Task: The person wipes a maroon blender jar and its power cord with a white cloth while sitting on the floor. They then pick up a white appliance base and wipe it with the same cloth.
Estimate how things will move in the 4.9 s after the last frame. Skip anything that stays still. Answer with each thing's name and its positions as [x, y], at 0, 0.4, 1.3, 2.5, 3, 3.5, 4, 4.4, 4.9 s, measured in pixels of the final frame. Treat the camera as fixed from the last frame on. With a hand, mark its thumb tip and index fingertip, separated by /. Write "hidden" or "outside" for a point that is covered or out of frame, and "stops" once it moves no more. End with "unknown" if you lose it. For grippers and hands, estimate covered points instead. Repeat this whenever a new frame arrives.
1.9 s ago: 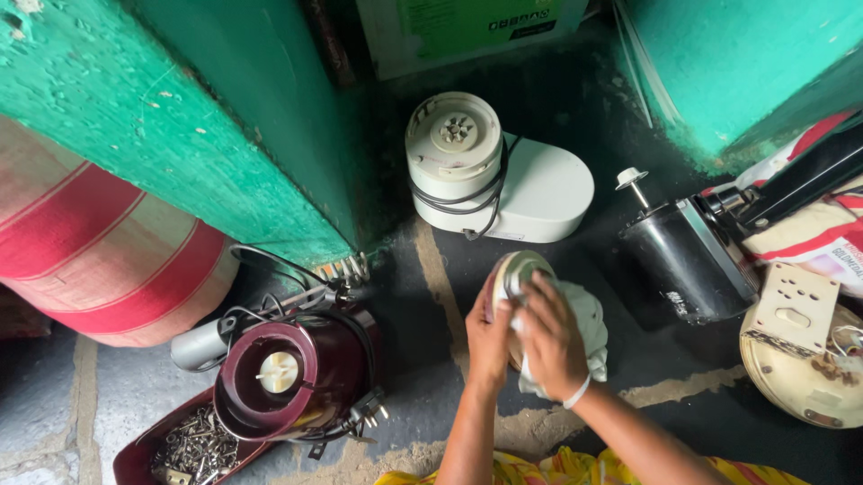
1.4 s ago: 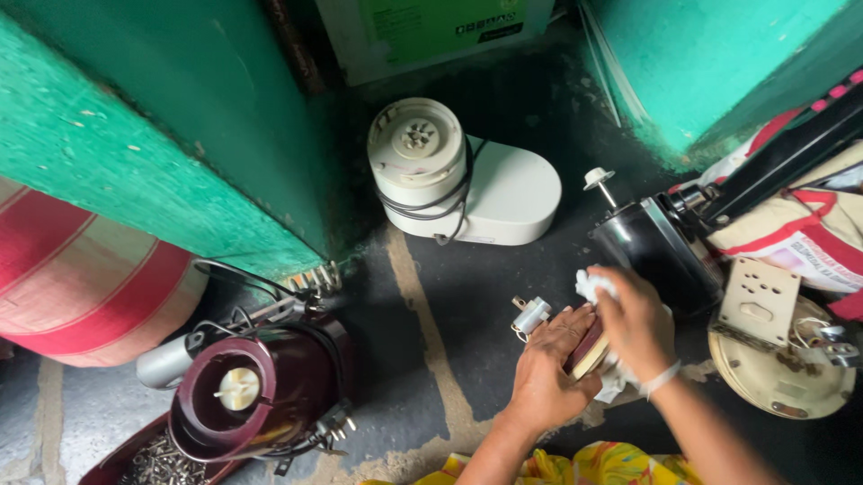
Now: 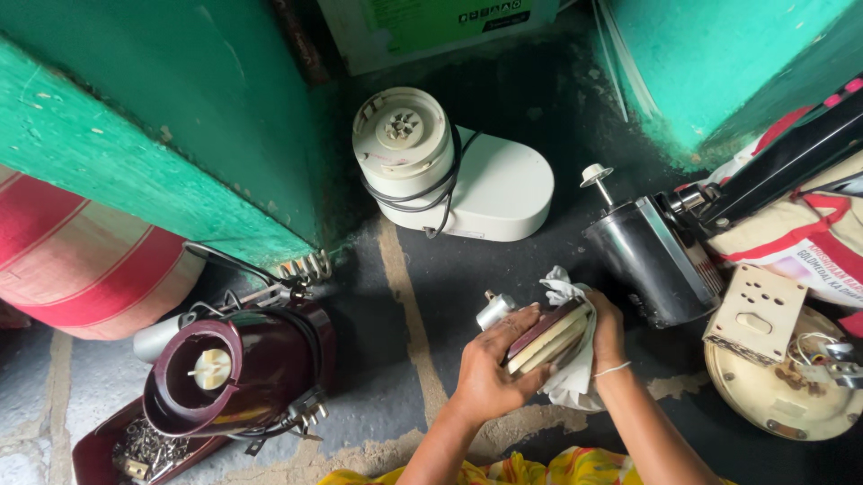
round maroon and cream motor housing: [546, 338] [541, 328] [531, 348] [540, 340] [534, 331] [547, 332] [546, 339] [552, 348] [543, 349]
white cloth: [572, 353] [581, 332] [580, 328] [557, 345] [590, 322] [579, 338] [578, 331] [582, 336] [568, 324]
left hand: [548, 372]/[536, 314] [546, 366]/[533, 323] [546, 379]/[537, 337] [541, 373]/[529, 316] [556, 369]/[549, 340] [549, 369]/[537, 315] [549, 374]/[543, 321] [556, 383]/[546, 320] [548, 377]/[539, 330]
right hand: [592, 294]/[578, 294] [516, 354]/[521, 338] [537, 335]/[545, 320] [585, 294]/[564, 294] [529, 339]/[538, 321] [595, 286]/[586, 285] [589, 290]/[579, 293] [603, 292]/[594, 303] [573, 296]/[581, 293]

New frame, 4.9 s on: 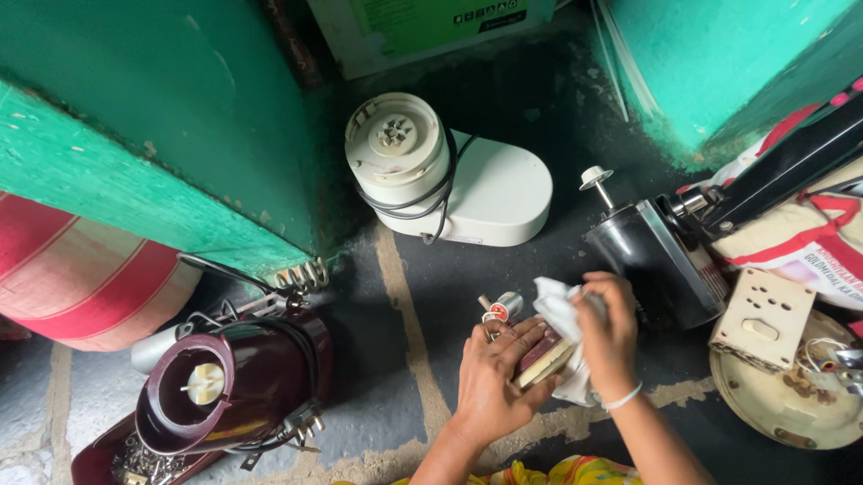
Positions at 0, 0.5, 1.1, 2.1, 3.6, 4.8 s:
round maroon and cream motor housing: [542, 357] [548, 344] [535, 341] [473, 331] [530, 340] [523, 349]
white cloth: [569, 330] [582, 333] [570, 338] [557, 331] [583, 303] [554, 304]
left hand: [548, 386]/[538, 338] [553, 375]/[541, 330] [539, 370]/[529, 324] [466, 333]/[452, 285] [513, 348]/[524, 319] [513, 351]/[523, 324]
right hand: [573, 301]/[582, 298] [601, 292]/[590, 284] [579, 289]/[568, 278] [555, 351]/[546, 293] [599, 288]/[582, 276] [556, 321]/[552, 303]

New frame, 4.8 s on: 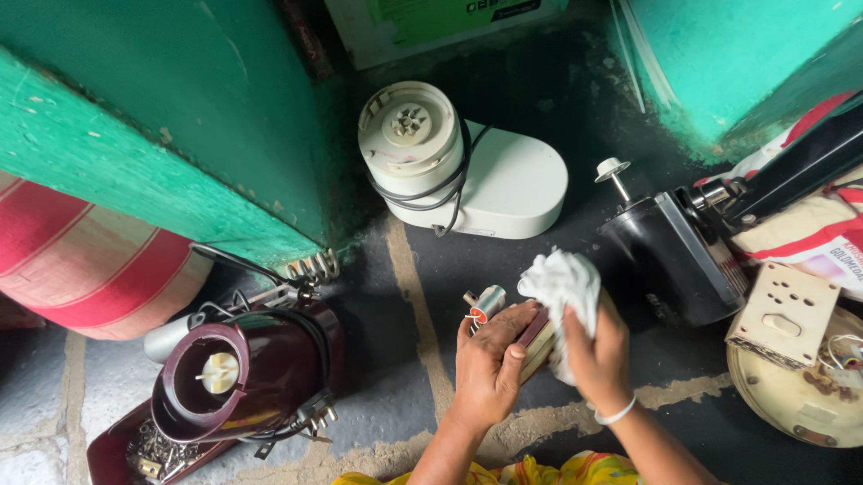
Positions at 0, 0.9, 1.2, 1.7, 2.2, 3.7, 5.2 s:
round maroon and cream motor housing: [534, 339] [544, 330] [530, 349] [546, 330] [531, 354] [481, 331] [500, 333]
white cloth: [564, 296] [568, 298] [564, 323] [571, 311] [554, 325] [531, 314] [528, 286]
left hand: [525, 341]/[533, 315] [565, 361]/[533, 315] [548, 362]/[544, 328] [554, 366]/[538, 312] [546, 376]/[540, 335] [465, 297]/[468, 287] [454, 296]/[484, 281]
right hand: [565, 313]/[562, 295] [587, 279]/[566, 272] [546, 332]/[556, 299] [588, 282]/[571, 273] [550, 332]/[555, 304] [519, 321]/[514, 296] [514, 265]/[515, 259]

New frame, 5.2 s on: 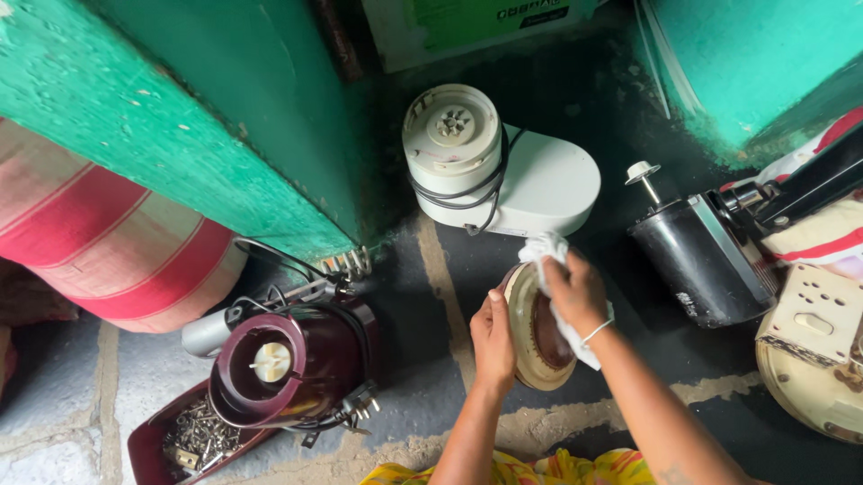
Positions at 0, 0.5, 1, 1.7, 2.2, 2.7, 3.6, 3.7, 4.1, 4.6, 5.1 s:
round maroon and cream motor housing: [537, 327] [527, 322] [536, 329] [533, 335] [533, 323] [527, 335] [529, 336] [528, 324] [533, 321] [540, 308] [538, 323]
white cloth: [560, 283] [573, 341] [556, 276] [553, 285] [595, 337] [556, 292] [554, 293] [561, 290] [589, 330] [546, 318] [588, 334]
left hand: [493, 290]/[518, 277] [465, 291]/[513, 277] [468, 291]/[517, 277] [463, 294]/[507, 279] [459, 294]/[512, 278] [464, 293]/[511, 287] [465, 291]/[511, 283] [465, 291]/[507, 280] [463, 294]/[505, 279] [473, 293]/[503, 291] [474, 296]/[509, 280]
right hand: [547, 262]/[545, 257] [551, 351]/[572, 319] [531, 243]/[541, 233] [506, 285]/[505, 271] [572, 341]/[581, 318] [499, 285]/[502, 274] [501, 296]/[507, 270] [503, 271]/[508, 252] [573, 304]/[572, 298] [485, 330]/[490, 303] [559, 268]/[563, 262]

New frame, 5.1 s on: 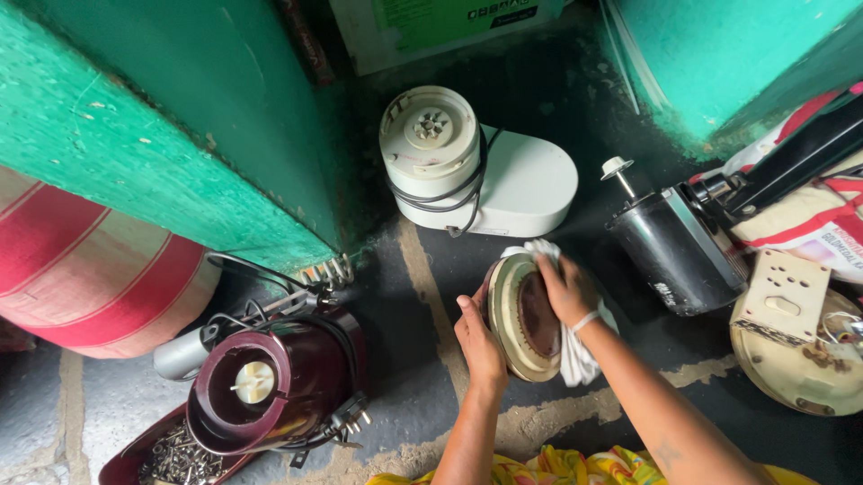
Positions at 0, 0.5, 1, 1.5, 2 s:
round maroon and cream motor housing: [525, 317] [530, 308] [552, 310] [523, 293] [522, 291]
white cloth: [573, 323] [554, 396] [560, 424] [631, 304] [557, 266]
left hand: [460, 295]/[493, 276] [541, 307]/[511, 266] [582, 366]/[606, 321] [535, 353]/[556, 332] [490, 341]/[457, 326]
right hand: [541, 261]/[544, 255] [563, 339]/[564, 347] [582, 340]/[562, 341] [658, 275]/[655, 257] [549, 303]/[556, 281]

